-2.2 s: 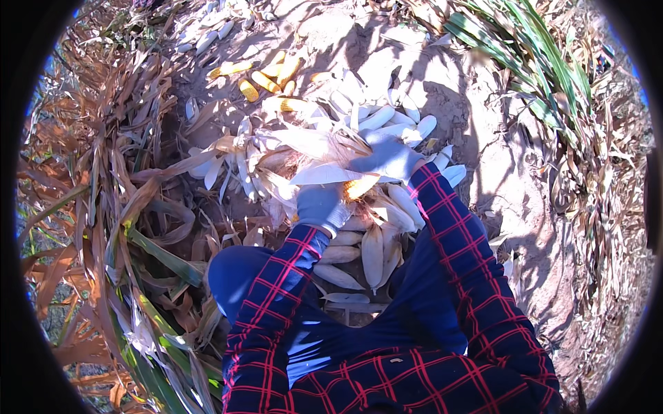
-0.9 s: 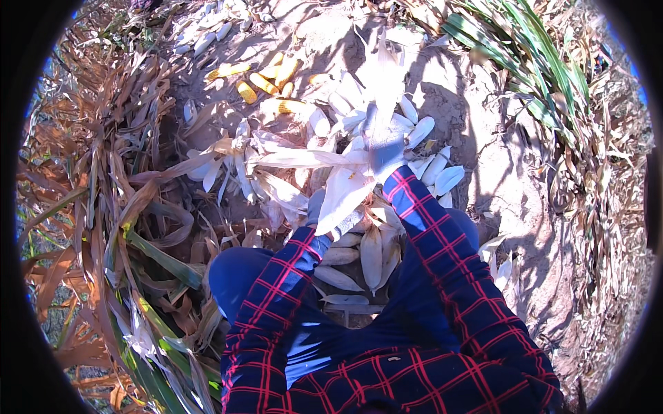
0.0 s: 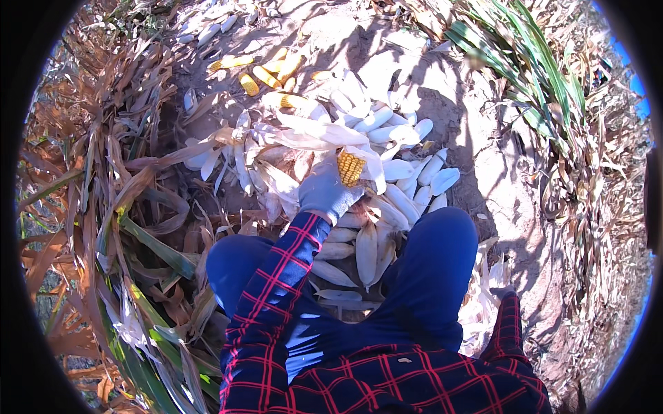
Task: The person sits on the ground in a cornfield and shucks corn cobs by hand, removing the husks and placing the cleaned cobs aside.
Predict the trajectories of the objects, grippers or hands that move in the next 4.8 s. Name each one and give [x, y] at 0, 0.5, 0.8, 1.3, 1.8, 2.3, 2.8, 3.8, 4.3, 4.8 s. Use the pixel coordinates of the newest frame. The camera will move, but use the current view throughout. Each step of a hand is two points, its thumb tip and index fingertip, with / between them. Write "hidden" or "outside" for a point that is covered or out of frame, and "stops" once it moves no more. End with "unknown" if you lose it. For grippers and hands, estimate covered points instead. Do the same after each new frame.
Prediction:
ear of yellow corn: [346, 176] [350, 183] [350, 185] [355, 185] [357, 206] [340, 201] [352, 193] [352, 214] [358, 208] [357, 207]
bunch of pale corn husks: hidden hidden hidden hidden [407, 87] [366, 115] [387, 109] [333, 151] [395, 88] [405, 98]
left hand: [364, 187]/[339, 159] [357, 192]/[342, 172] [355, 189]/[343, 165] [371, 192]/[359, 174] [369, 207]/[369, 199] [353, 185]/[355, 183] [366, 203]/[365, 181] [365, 217]/[351, 197] [370, 205]/[374, 194] [373, 209]/[368, 192]
right hand: [491, 287]/[508, 283] [363, 162]/[365, 131] [361, 147]/[361, 137] [359, 129]/[363, 126] [393, 102]/[390, 108] [372, 150]/[376, 138] [386, 123]/[385, 119] [347, 164]/[349, 157] [373, 114]/[373, 110] [382, 125]/[387, 134]

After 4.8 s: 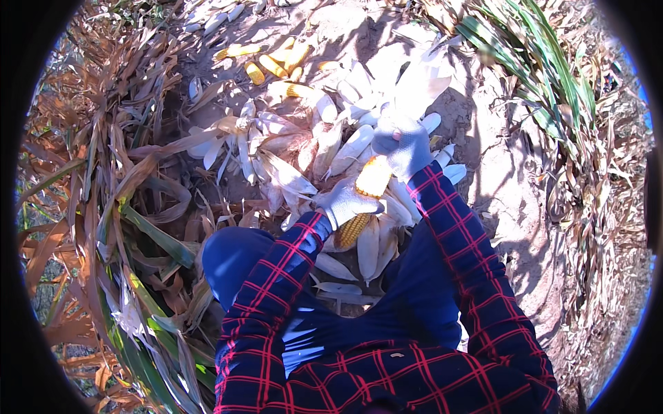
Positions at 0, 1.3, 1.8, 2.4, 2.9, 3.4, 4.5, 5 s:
ear of yellow corn: [363, 201] [364, 210] [325, 185] [348, 203] [294, 54] [294, 54] hidden hidden
ear of corn with pale husk: [334, 267] [334, 267] [334, 267] [334, 267] [334, 267] [334, 267] [321, 263] [320, 272]
bunch of pale corn husks: [416, 91] [404, 89] [399, 112] [492, 289] hidden hidden hidden hidden
left hand: [379, 203]/[374, 185] [376, 197]/[378, 189] [345, 184]/[320, 169] [362, 186]/[362, 191] [320, 114]/[319, 119] [371, 164]/[372, 158] [190, 164]/[190, 163] [199, 160]/[198, 159]
right hand: [391, 117]/[397, 127] [394, 114]/[391, 129] [396, 134]/[393, 144] [506, 247]/[516, 242] [381, 174]/[388, 170] [355, 181]/[356, 172] [330, 280]/[338, 265] [330, 286]/[333, 269]

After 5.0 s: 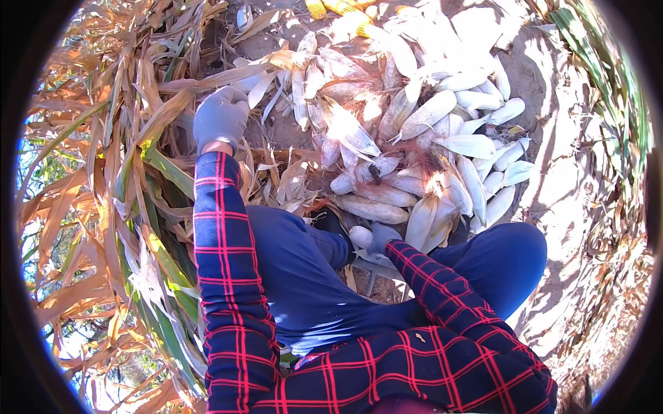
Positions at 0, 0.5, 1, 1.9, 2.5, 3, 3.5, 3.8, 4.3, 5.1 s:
ear of corn with pale husk: [363, 238] [380, 166] [428, 113] [438, 148] [450, 130] [461, 110] [505, 98] [505, 95] [499, 117] [448, 140]
left hand: [244, 100]/[243, 98] [357, 155]/[365, 97] [417, 144]/[409, 114] [409, 85]/[401, 91] [406, 68]/[412, 75] [401, 70]/[400, 68] [337, 55]/[342, 58] [302, 56]/[306, 61] [426, 70]/[429, 104] [444, 133]/[440, 109]
right hand: [368, 253]/[375, 234] [370, 146]/[367, 146] [412, 126]/[412, 95] [410, 144]/[427, 115] [419, 128]/[433, 88] [438, 88]/[446, 73] [523, 82]/[517, 70] [532, 84]/[529, 75] [494, 78]/[492, 70] [479, 81]/[460, 79]

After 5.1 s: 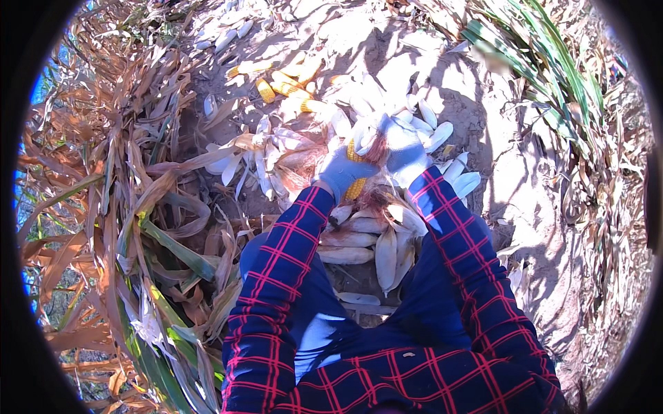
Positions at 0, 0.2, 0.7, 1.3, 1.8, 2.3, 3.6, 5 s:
ear of corn with pale husk: [357, 166] [351, 159] [342, 166] [348, 159] [367, 175] [366, 174] [358, 165] [363, 177]
left hand: [372, 169]/[367, 153] [355, 171]/[346, 155] [352, 173]/[350, 169] [341, 138]/[368, 155] [383, 163]/[381, 167] [384, 182]/[364, 164] [366, 175]/[350, 151] [380, 179]/[370, 161]
right hand: [383, 119]/[370, 123] [442, 91]/[430, 89] [432, 99]/[423, 96] [366, 129]/[369, 114] [382, 118]/[385, 110] [372, 122]/[369, 121] [505, 275]/[519, 260] [417, 116]/[411, 109]

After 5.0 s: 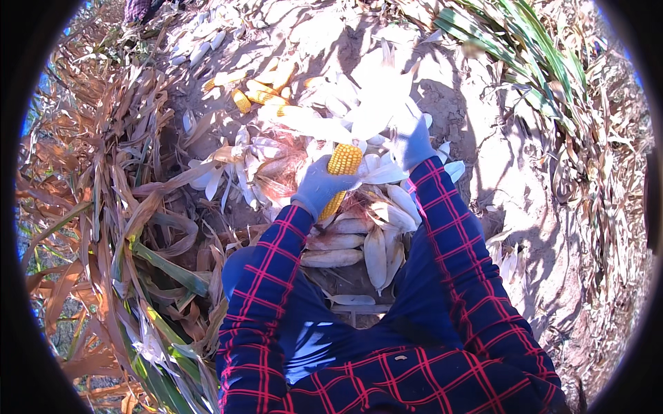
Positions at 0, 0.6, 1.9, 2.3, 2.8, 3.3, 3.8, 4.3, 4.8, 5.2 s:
ear of corn with pale husk: [338, 180] [352, 172] [351, 179] [356, 173] [365, 181] [339, 159] [346, 169] [359, 174] [354, 180] [360, 191]
bunch of pale corn husks: [381, 103] [377, 89] [378, 91] [377, 90] [392, 78] [488, 193] hidden hidden hidden hidden
left hand: [355, 181]/[344, 163] [369, 179]/[353, 169] [370, 190]/[366, 173] [366, 176]/[345, 160] [369, 163]/[375, 162] [353, 168]/[331, 141] [348, 178]/[334, 165] [347, 184]/[346, 163] [352, 190]/[340, 176] [380, 200]/[370, 175]
right hand: [386, 112]/[379, 106] [365, 126]/[364, 116] [362, 123]/[361, 111] [369, 115]/[370, 120] [372, 106]/[371, 116] [484, 209]/[497, 194] [389, 174]/[392, 137] [367, 127]/[364, 129] [364, 122]/[359, 133] [377, 108]/[373, 117]

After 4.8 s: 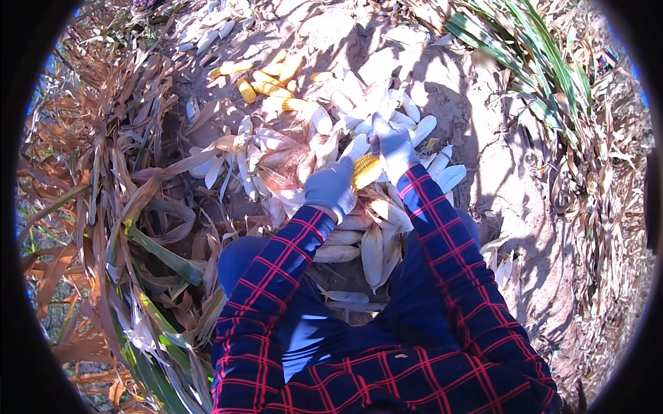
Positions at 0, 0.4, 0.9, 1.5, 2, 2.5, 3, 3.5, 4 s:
ear of corn with pale husk: [359, 176] [365, 187] [363, 181] [367, 181] [354, 187] [334, 175] [343, 198] [310, 77] hidden
left hand: [357, 185]/[347, 170] [385, 198]/[376, 172] [371, 193]/[366, 175] [354, 191]/[363, 158] [358, 207]/[344, 177] [353, 184]/[342, 163] [327, 210]/[318, 197] [335, 217]/[331, 201] [335, 228]/[338, 206]
right hand: [374, 119]/[368, 129] [389, 106]/[384, 114] [374, 114]/[367, 129] [369, 135]/[372, 135] [424, 139]/[430, 145] [484, 214]/[491, 198] [358, 214]/[350, 189] [328, 85]/[320, 84] [336, 132]/[339, 117]

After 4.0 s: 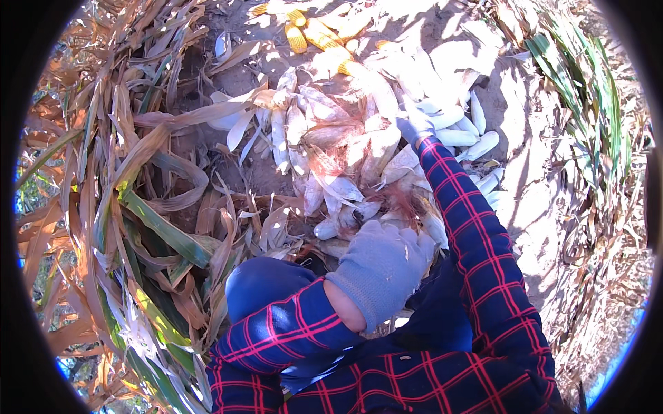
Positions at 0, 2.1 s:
left hand: [408, 268]/[417, 243] [278, 101]/[267, 97]
right hand: [396, 118]/[403, 101] [327, 133]/[334, 114]

